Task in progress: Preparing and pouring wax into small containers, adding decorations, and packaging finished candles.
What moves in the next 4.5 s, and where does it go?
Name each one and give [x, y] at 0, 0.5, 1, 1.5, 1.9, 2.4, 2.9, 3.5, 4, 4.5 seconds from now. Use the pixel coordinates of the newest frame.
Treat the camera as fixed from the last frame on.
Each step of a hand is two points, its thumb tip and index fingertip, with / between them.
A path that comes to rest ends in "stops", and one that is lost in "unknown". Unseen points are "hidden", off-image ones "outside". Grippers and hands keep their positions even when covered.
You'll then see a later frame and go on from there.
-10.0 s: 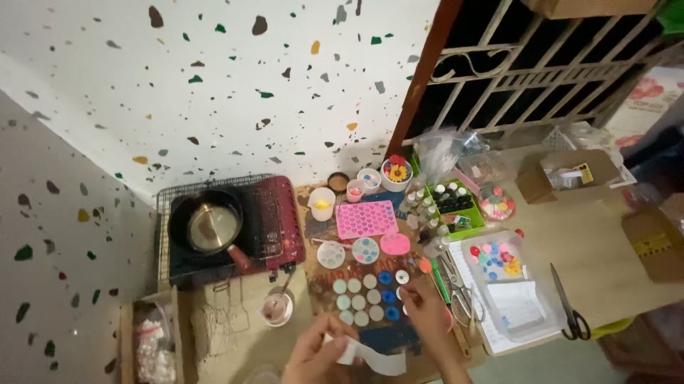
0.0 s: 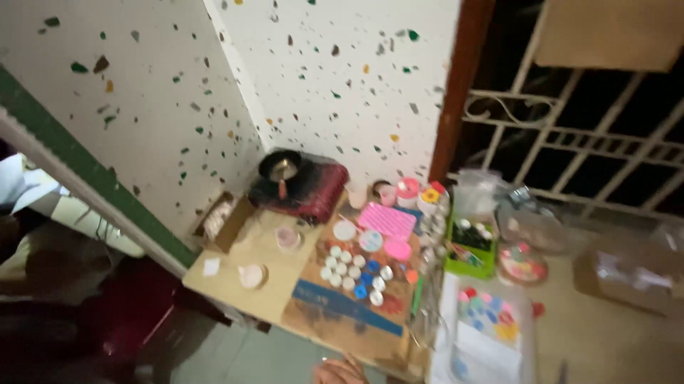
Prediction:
right hand: [323, 373]/[318, 369] [310, 249]/[317, 244] [297, 243]/[300, 245] [290, 243]/[294, 241] [286, 245]/[292, 243] [286, 241]/[288, 239] [289, 244]/[294, 244] [285, 241]/[292, 242] [288, 243]/[293, 243] [286, 227]/[286, 224]

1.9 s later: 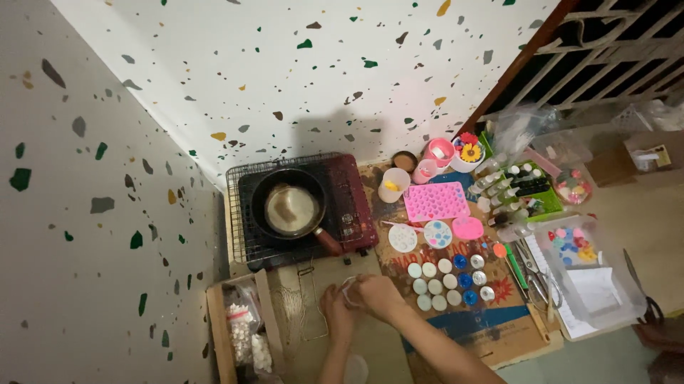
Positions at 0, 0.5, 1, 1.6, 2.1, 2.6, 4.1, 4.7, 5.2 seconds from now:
small translucent pink pouring cup: [351, 292] [350, 292] [351, 293] [351, 293] [351, 293] [359, 285] [428, 275] [407, 258] [376, 249]
left hand: [354, 300]/[347, 285] [351, 300]/[346, 286] [361, 302]/[348, 286] [354, 299]/[345, 286] [362, 301]/[348, 283] [372, 291]/[352, 272] [435, 284]/[421, 260] [416, 269]/[399, 245] [386, 262]/[371, 239]
right hand: [352, 301]/[352, 293] [353, 298]/[350, 293] [355, 299]/[358, 294] [352, 299]/[358, 294] [351, 298]/[354, 292] [372, 293]/[366, 288] [444, 287]/[437, 283] [476, 293]/[456, 280] [464, 200]/[461, 198]

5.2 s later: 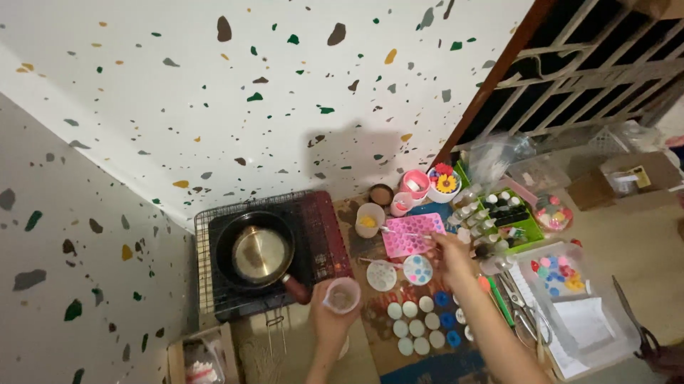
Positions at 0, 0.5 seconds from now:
small translucent pink pouring cup: [342, 297] [358, 317]
small metal stirring spoon: [405, 234] [380, 227]
left hand: [358, 306]/[342, 283] [377, 319]/[358, 287]
right hand: [435, 235]/[432, 233] [399, 265]/[400, 239]

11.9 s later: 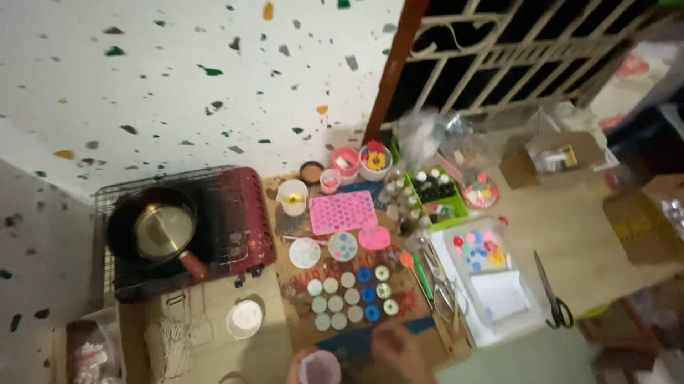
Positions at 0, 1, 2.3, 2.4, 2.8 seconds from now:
small translucent pink pouring cup: [320, 369] [301, 352] [305, 356] stops
thin wooden stick: [456, 313] [416, 291] [394, 285] stops
left hand: [280, 365]/[296, 364] [314, 361]/[294, 330] [321, 368]/[304, 337] stops
right hand: [382, 344]/[378, 334] [427, 316]/[435, 310] [405, 288]/[407, 289] stops

